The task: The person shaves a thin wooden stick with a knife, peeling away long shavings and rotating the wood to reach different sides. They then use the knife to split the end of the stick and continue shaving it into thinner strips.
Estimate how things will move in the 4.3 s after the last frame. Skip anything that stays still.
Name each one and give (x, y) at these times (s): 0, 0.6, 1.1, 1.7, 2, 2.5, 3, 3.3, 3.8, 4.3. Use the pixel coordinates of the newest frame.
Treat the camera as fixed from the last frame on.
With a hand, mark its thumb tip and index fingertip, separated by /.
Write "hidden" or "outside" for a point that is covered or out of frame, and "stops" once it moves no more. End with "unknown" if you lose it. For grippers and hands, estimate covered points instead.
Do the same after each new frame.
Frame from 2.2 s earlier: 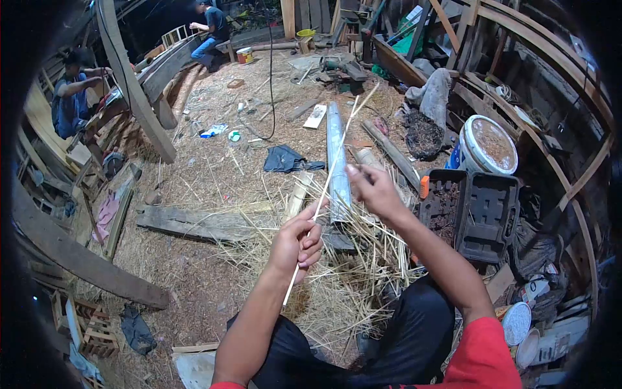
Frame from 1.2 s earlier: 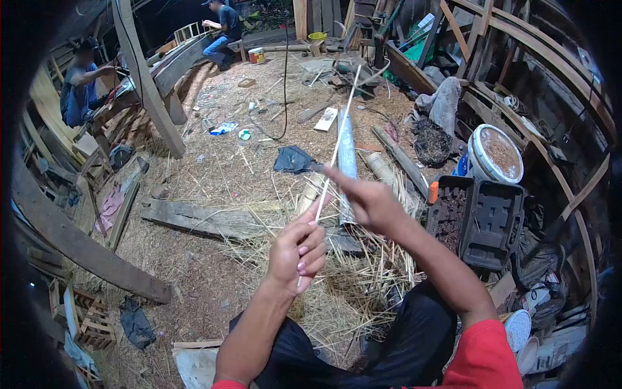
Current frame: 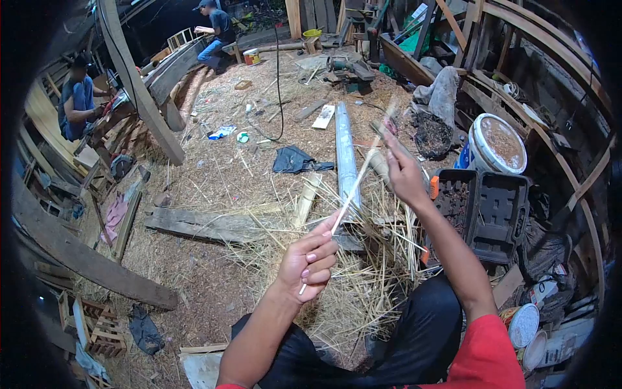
thin wooden stick: (349, 198) (325, 179) (327, 180) (351, 188) (342, 187) (338, 225) (304, 262) (295, 258) (301, 266) (314, 276)
small knife: (382, 133) (312, 184) (355, 164) (387, 142) (373, 145) (366, 154) (321, 174) (321, 191) (323, 180) (333, 184)
left hand: (326, 236)/(340, 211) (307, 222)/(317, 197) (314, 218)/(322, 196) (334, 236)/(343, 212) (333, 230)/(336, 207) (335, 235)/(352, 232) (301, 215)/(313, 203) (287, 210)/(287, 189) (300, 212)/(309, 195) (327, 229)/(334, 210)
right hand: (389, 152)/(384, 128) (347, 204)/(322, 179) (366, 184)/(354, 156) (382, 153)/(387, 137) (348, 151)/(352, 143) (351, 154)/(346, 157) (334, 187)/(330, 187) (334, 197)/(329, 192) (331, 191)/(330, 191) (351, 184)/(357, 183)

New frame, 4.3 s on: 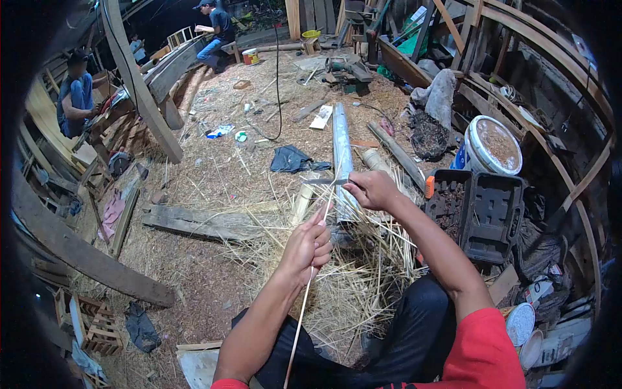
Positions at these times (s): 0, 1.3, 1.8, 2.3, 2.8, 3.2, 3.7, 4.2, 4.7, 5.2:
thin wooden stick: (312, 270) (286, 248) (289, 246) (289, 245) (311, 264) (309, 266) (300, 253) (296, 256) (307, 258) (306, 258)
small knife: (330, 182) (336, 185) (342, 188) (344, 189) (336, 177) (358, 181) (401, 149) (325, 185) (337, 172) (341, 177)
left hand: (325, 225)/(331, 207) (292, 208)/(299, 185) (291, 204)/(296, 183) (289, 204)/(295, 184) (325, 221)/(332, 200) (324, 226)/(334, 205) (307, 213)/(318, 191) (307, 222)/(316, 195) (321, 223)/(328, 198) (322, 226)/(331, 201)
right hand: (348, 182)/(354, 181) (340, 191)/(351, 198) (340, 194)/(351, 197) (341, 194)/(351, 197) (345, 186)/(353, 186) (356, 182)/(356, 184) (401, 153)/(403, 164) (334, 189)/(345, 192) (353, 172)/(360, 181) (346, 185)/(355, 189)

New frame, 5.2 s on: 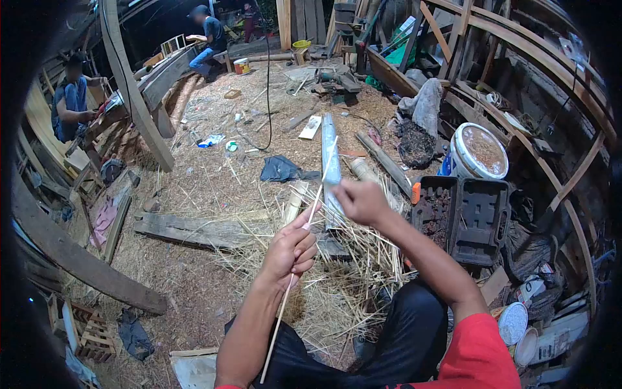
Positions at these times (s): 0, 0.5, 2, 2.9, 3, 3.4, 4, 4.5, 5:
thin wooden stick: (296, 261) (296, 267) (288, 273) (289, 259) (287, 262) (288, 266) (292, 266) (293, 265) (284, 257)
small knife: (328, 185) (340, 160) (325, 164) (295, 214) (312, 184) (293, 213) (337, 163) (350, 162) (349, 169)
left hand: (311, 230)/(319, 207) (312, 237)/(320, 213) (301, 228)/(308, 204) (298, 222)/(305, 201) (296, 225)/(304, 202) (298, 226)/(306, 202) (306, 230)/(315, 208) (307, 232)/(318, 209) (293, 223)/(299, 197)
right hand: (333, 192)/(342, 196) (347, 169)/(358, 177) (330, 176)/(340, 185) (311, 220)/(323, 222) (320, 198)/(331, 204) (307, 219)/(325, 218) (339, 171)/(351, 177) (353, 167)/(358, 180) (345, 179)/(346, 196)

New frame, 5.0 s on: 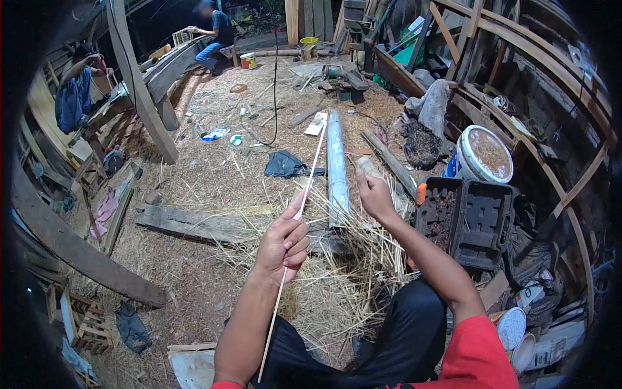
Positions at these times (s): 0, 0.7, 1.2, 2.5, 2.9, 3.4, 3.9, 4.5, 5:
thin wooden stick: (289, 255) (296, 259) (313, 261) (296, 265) (283, 259) (297, 260) (291, 261) (282, 259) (290, 261)
small knife: (357, 167) (309, 207) (380, 140) (344, 143) (291, 201) (360, 142) (320, 165) (279, 215) (358, 154)
left hand: (299, 220)/(306, 194) (309, 226)/(316, 203) (329, 235)/(338, 210) (309, 227)/(320, 204) (287, 216)/(295, 192) (305, 223)/(313, 198) (300, 227)/(310, 203) (289, 220)/(298, 198) (301, 221)/(310, 195)
right hand: (352, 177)/(352, 194) (322, 212)/(337, 215) (385, 146)/(378, 168) (353, 161)/(348, 137) (315, 216)/(299, 188) (363, 156)/(359, 133) (336, 180)/(323, 152) (310, 232)/(289, 207) (360, 163)/(357, 143)

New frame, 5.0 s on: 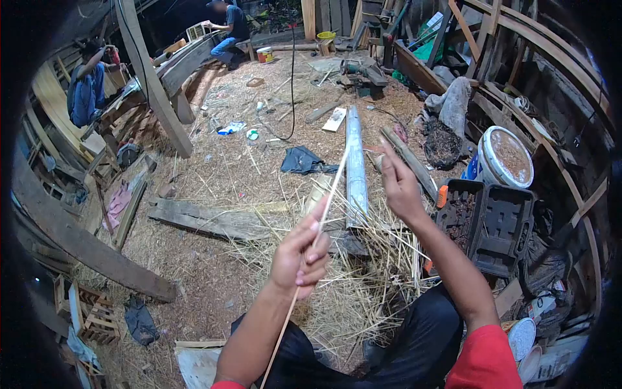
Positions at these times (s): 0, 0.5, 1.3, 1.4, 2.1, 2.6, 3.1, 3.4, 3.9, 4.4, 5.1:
thin wooden stick: (304, 268) (300, 270) (297, 273) (303, 275) (306, 270) (309, 270) (320, 282) (300, 273) (309, 277) (313, 283) (302, 274)
small knife: (381, 154) (325, 186) (308, 217) (330, 187) (329, 196) (360, 176) (393, 162) (311, 217) (352, 176) (363, 156) (318, 207)
left hand: (318, 226)/(329, 198) (312, 229)/(323, 199) (308, 226)/(317, 209) (315, 231)/(328, 203) (319, 227)/(328, 202) (321, 222)/(327, 199) (340, 241)/(348, 214) (315, 223)/(326, 200) (325, 229)/(334, 203) (332, 239)/(346, 213) (315, 222)/(326, 207)
right hand: (383, 164)/(380, 142) (350, 210)/(332, 180) (343, 227)/(321, 203) (354, 204)/(337, 178) (348, 217)/(328, 187) (365, 193)/(359, 169) (391, 163)/(387, 141) (340, 236)/(321, 207) (364, 192)/(357, 167) (376, 181)/(369, 157) (340, 227)/(325, 196)

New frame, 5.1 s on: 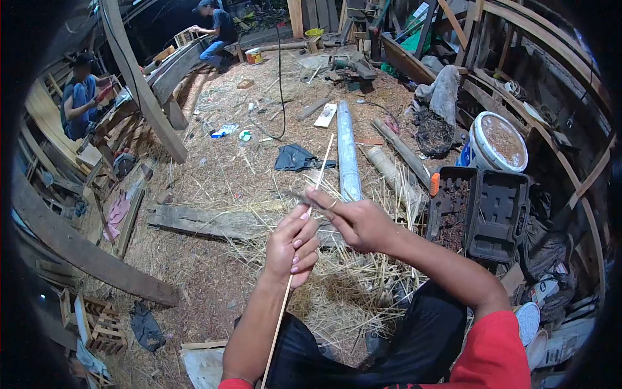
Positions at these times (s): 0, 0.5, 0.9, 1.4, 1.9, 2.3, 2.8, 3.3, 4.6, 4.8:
small knife: (306, 200) (342, 175) (322, 173) (304, 206) (343, 174) (325, 180) (302, 207) (351, 167) (353, 163) (309, 206)
left hand: (303, 215)/(314, 199) (305, 212)/(313, 191) (311, 223)/(321, 199) (305, 216)/(314, 197) (308, 212)/(319, 191) (308, 219)/(322, 195) (302, 214)/(311, 190) (308, 218)/(319, 193) (318, 222)/(327, 200) (311, 220)/(322, 204)
right hand: (329, 218)/(312, 189) (350, 186)/(344, 163) (347, 194)/(332, 172) (334, 219)/(314, 197) (351, 191)/(342, 167) (346, 199)/(334, 178) (332, 223)/(312, 201) (357, 182)/(349, 162) (360, 181)/(350, 160) (335, 224)/(317, 197)

